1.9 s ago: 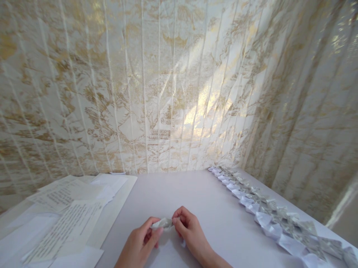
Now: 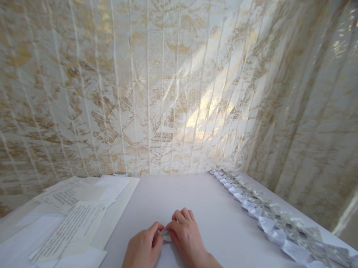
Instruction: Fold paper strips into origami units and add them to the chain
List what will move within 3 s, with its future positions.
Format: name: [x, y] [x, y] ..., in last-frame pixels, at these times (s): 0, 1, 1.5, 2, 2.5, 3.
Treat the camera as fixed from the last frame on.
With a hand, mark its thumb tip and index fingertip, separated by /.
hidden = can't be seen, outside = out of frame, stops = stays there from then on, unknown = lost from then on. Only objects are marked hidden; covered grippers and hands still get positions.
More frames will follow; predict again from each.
right hand: [172, 230]/[166, 233] [179, 230]/[170, 222] [173, 238]/[169, 221] [177, 239]/[169, 221] [180, 235]/[170, 219] [177, 233]/[171, 223]

